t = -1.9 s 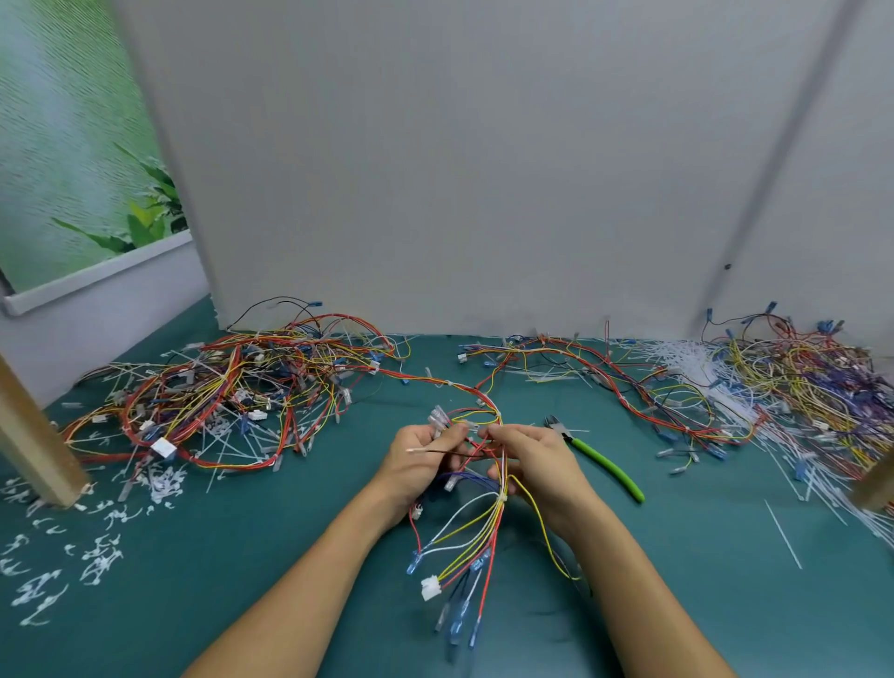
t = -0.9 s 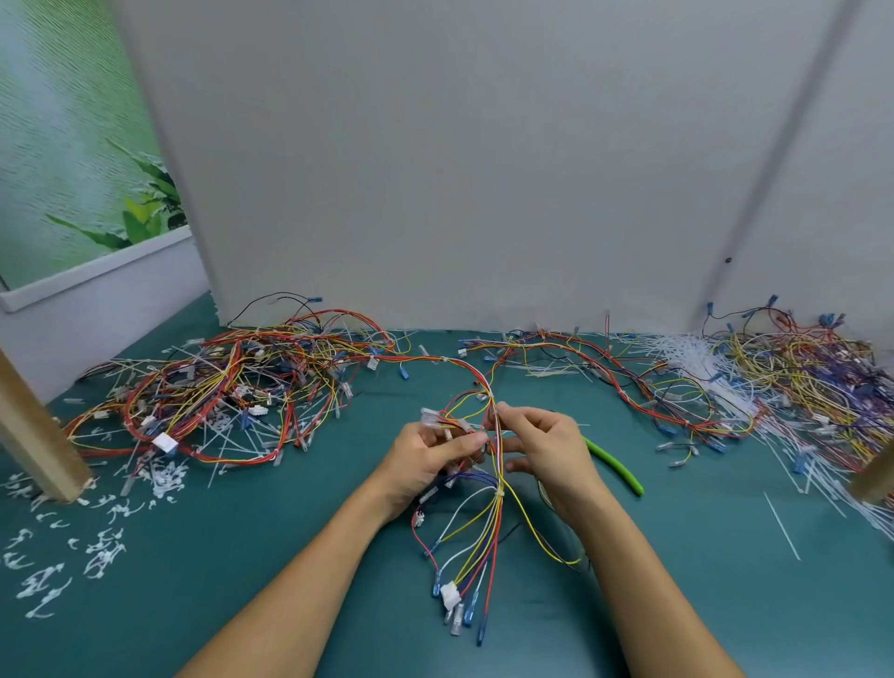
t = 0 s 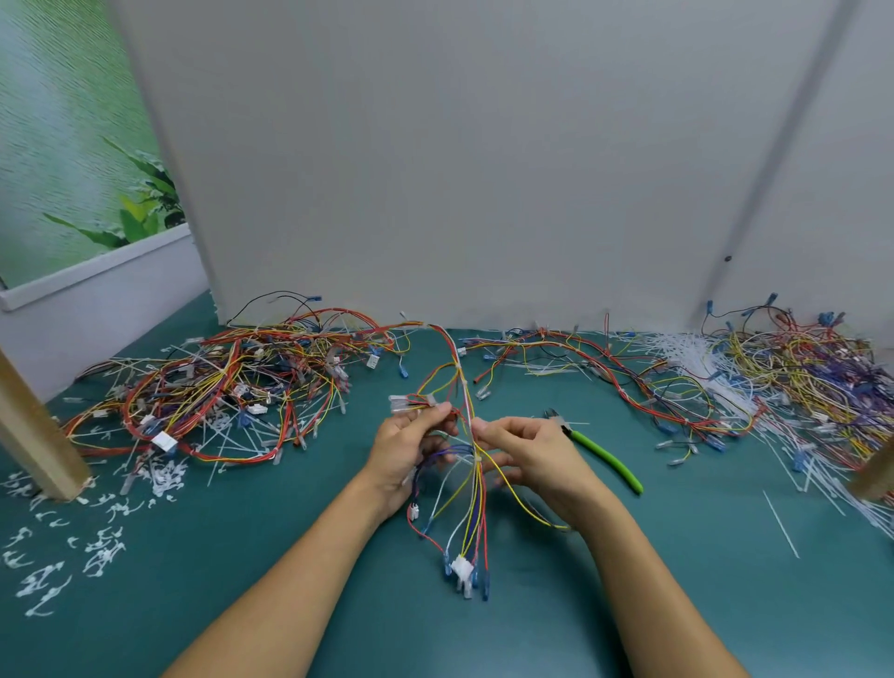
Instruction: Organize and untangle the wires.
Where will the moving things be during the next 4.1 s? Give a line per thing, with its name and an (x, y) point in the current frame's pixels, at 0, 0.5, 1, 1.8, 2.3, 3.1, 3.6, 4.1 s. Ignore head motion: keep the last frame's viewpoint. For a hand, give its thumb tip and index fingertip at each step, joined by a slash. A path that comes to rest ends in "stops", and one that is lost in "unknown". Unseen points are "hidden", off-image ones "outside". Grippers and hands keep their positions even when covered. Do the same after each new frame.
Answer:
red and yellow wire harness: (468, 417) (483, 413) (478, 406) (482, 400) (482, 409) (436, 367) stops
left hand: (450, 408)/(455, 418) (481, 432)/(481, 436) (469, 429)/(474, 428) (467, 416)/(463, 427) (478, 422)/(484, 435) (403, 383)/(416, 403) stops
right hand: (469, 420)/(472, 441) (487, 414)/(480, 434) (476, 428)/(478, 428) (504, 409)/(503, 404) (479, 422)/(482, 421) (524, 408)/(503, 396) (511, 414)/(511, 392) (515, 396)/(529, 384)

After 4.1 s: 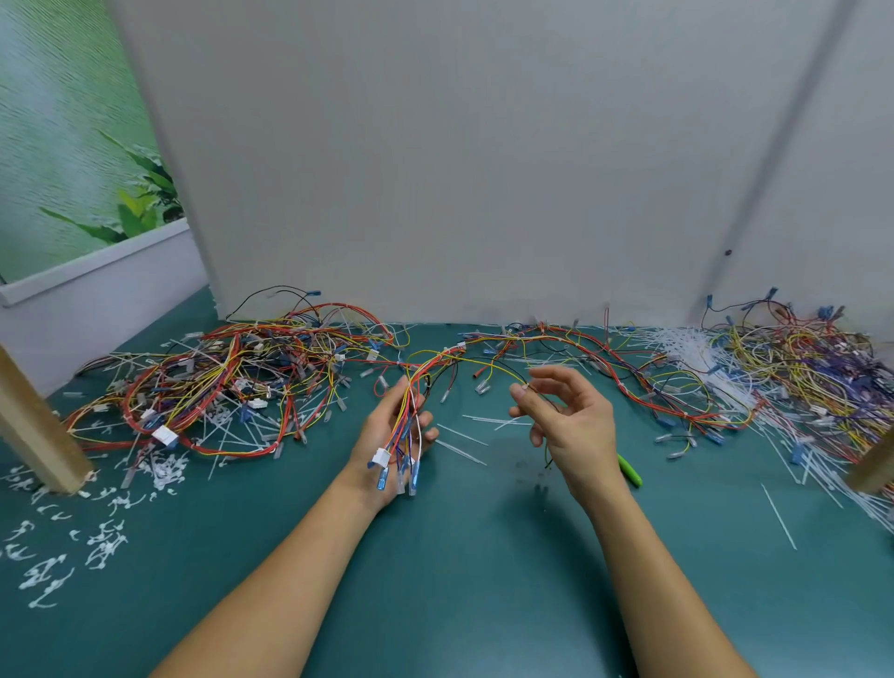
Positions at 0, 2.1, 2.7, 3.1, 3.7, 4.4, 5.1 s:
red and yellow wire harness: (436, 361) (513, 234) (468, 291) (486, 277) (495, 233) (497, 359) (502, 324)
left hand: (410, 376)/(419, 398) (424, 283)/(457, 285) (397, 287)/(400, 295) (430, 283)/(453, 284) (469, 317)/(478, 312) (444, 295)/(442, 291) (446, 281)/(446, 266)
right hand: (514, 390)/(529, 377) (527, 289)/(511, 313) (542, 309)/(528, 314) (546, 305)/(535, 297) (550, 282)/(547, 253) (575, 298)/(547, 300) (566, 290)/(541, 295)

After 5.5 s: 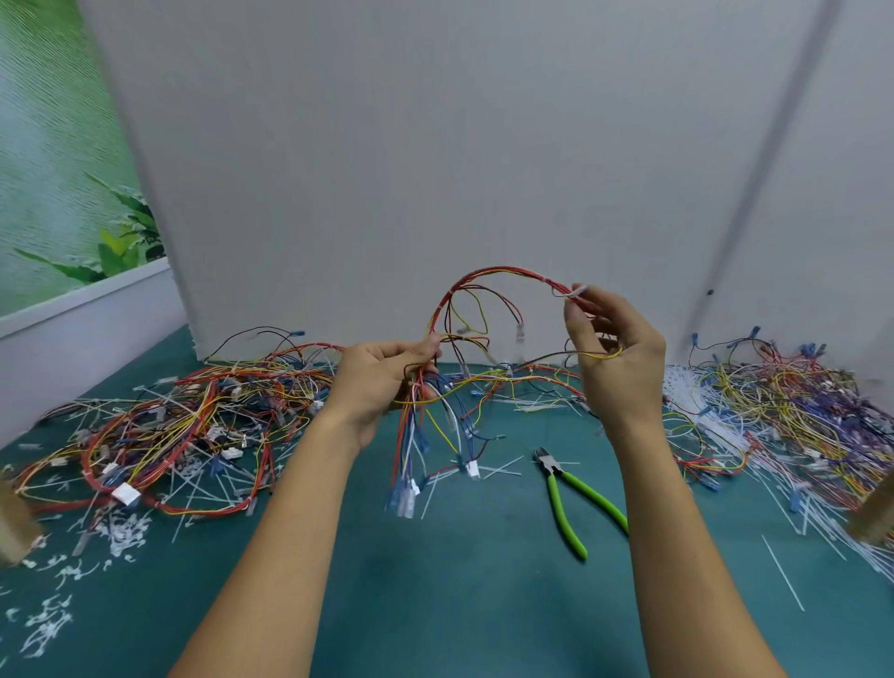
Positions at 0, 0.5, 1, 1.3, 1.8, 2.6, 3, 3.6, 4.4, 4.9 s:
red and yellow wire harness: (475, 287) (484, 307) (483, 297) (479, 304) (484, 342) (472, 320) (489, 305) (592, 379) (593, 393) (593, 393)
red and yellow wire harness: hidden hidden hidden hidden hidden hidden hidden hidden (298, 380) (383, 385)
left hand: (438, 337)/(439, 354) (403, 326)/(428, 332) (417, 340)/(418, 327) (404, 337)/(402, 327) (384, 324)/(407, 326) (404, 332)/(417, 340) (405, 328)/(416, 329) (374, 392)/(348, 381) (322, 382)/(319, 396) (441, 380)/(439, 387)
right hand: (574, 306)/(573, 293) (556, 351)/(579, 336) (560, 343)/(577, 325) (554, 342)/(548, 346) (559, 351)/(544, 347) (521, 340)/(510, 350) (563, 301)/(557, 336) (540, 391)/(555, 385) (463, 441)/(458, 441) (445, 362)/(432, 376)

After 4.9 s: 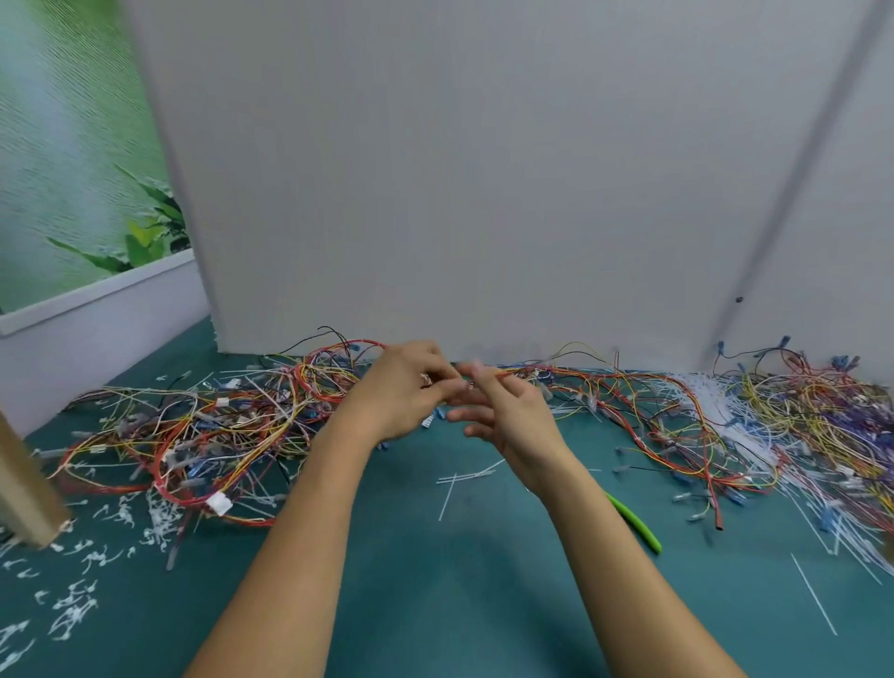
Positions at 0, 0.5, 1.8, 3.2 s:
red and yellow wire harness: (405, 384) (414, 391) (449, 352) (555, 387)
left hand: (464, 382)/(462, 388) (352, 418)/(342, 384) (428, 281)/(439, 298) (338, 342)/(303, 329)
right hand: (469, 364)/(455, 377) (513, 377)/(491, 382) (464, 374)/(482, 352) (546, 347)/(507, 359)

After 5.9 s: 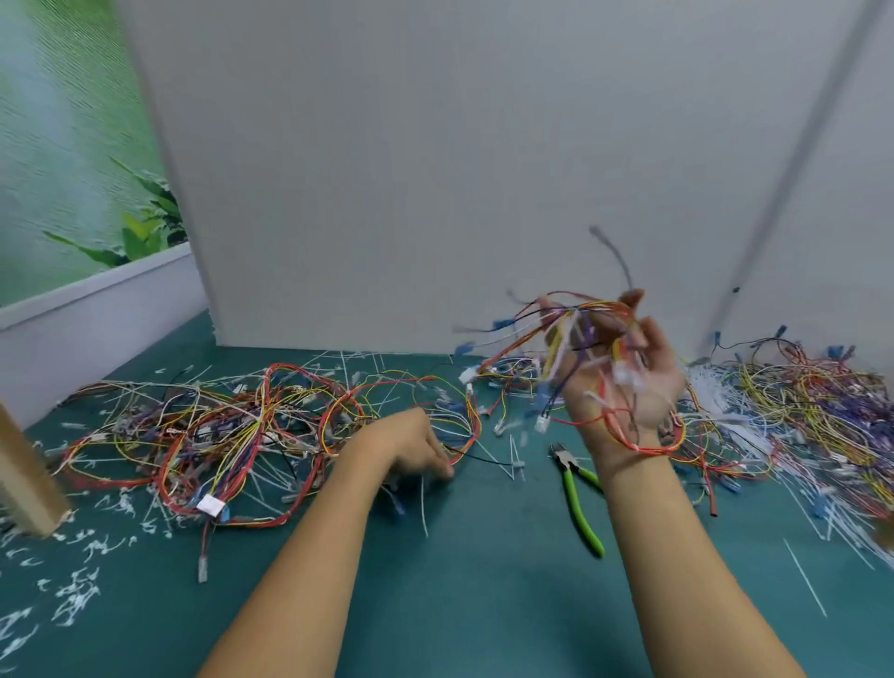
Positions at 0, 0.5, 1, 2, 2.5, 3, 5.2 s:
red and yellow wire harness: (594, 350) (573, 368) (554, 386) (460, 280) (467, 264) (490, 304) (545, 401)
tangled pile of multicolored wires: (251, 440) (221, 438) stops
left hand: (455, 469)/(451, 468) (329, 389)/(327, 401) (437, 344)/(423, 372) (359, 315)/(365, 320) (378, 302)/(389, 317) (443, 318)/(444, 338) (466, 361)/(486, 341)

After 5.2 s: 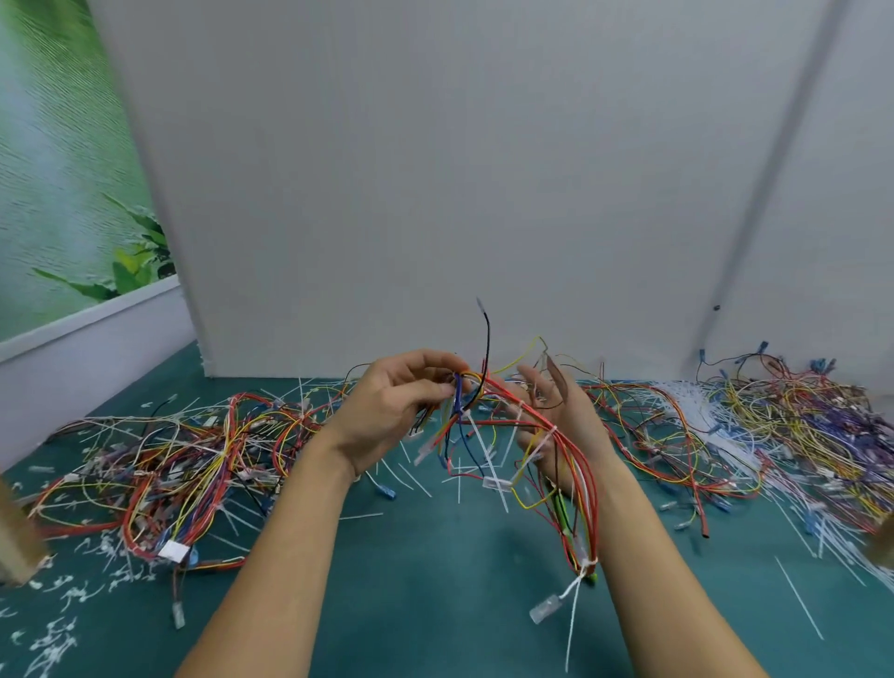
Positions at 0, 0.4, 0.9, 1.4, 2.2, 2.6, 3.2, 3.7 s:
red and yellow wire harness: (531, 426) (509, 452) (521, 422) (483, 375) (480, 417) (425, 433) (457, 371) (521, 364)
left hand: (450, 390)/(469, 370) (454, 425)/(465, 397) (444, 386)/(444, 383) (395, 351)/(405, 362) (402, 342)/(401, 325) (400, 343)/(397, 325) (400, 323)/(395, 320) (436, 348)/(445, 350)
right hand: (543, 358)/(513, 365) (550, 361)/(558, 344) (528, 393)/(522, 367) (533, 400)/(528, 393) (499, 399)/(474, 429) (484, 431)/(425, 423) (466, 390)/(443, 376) (526, 392)/(480, 363)

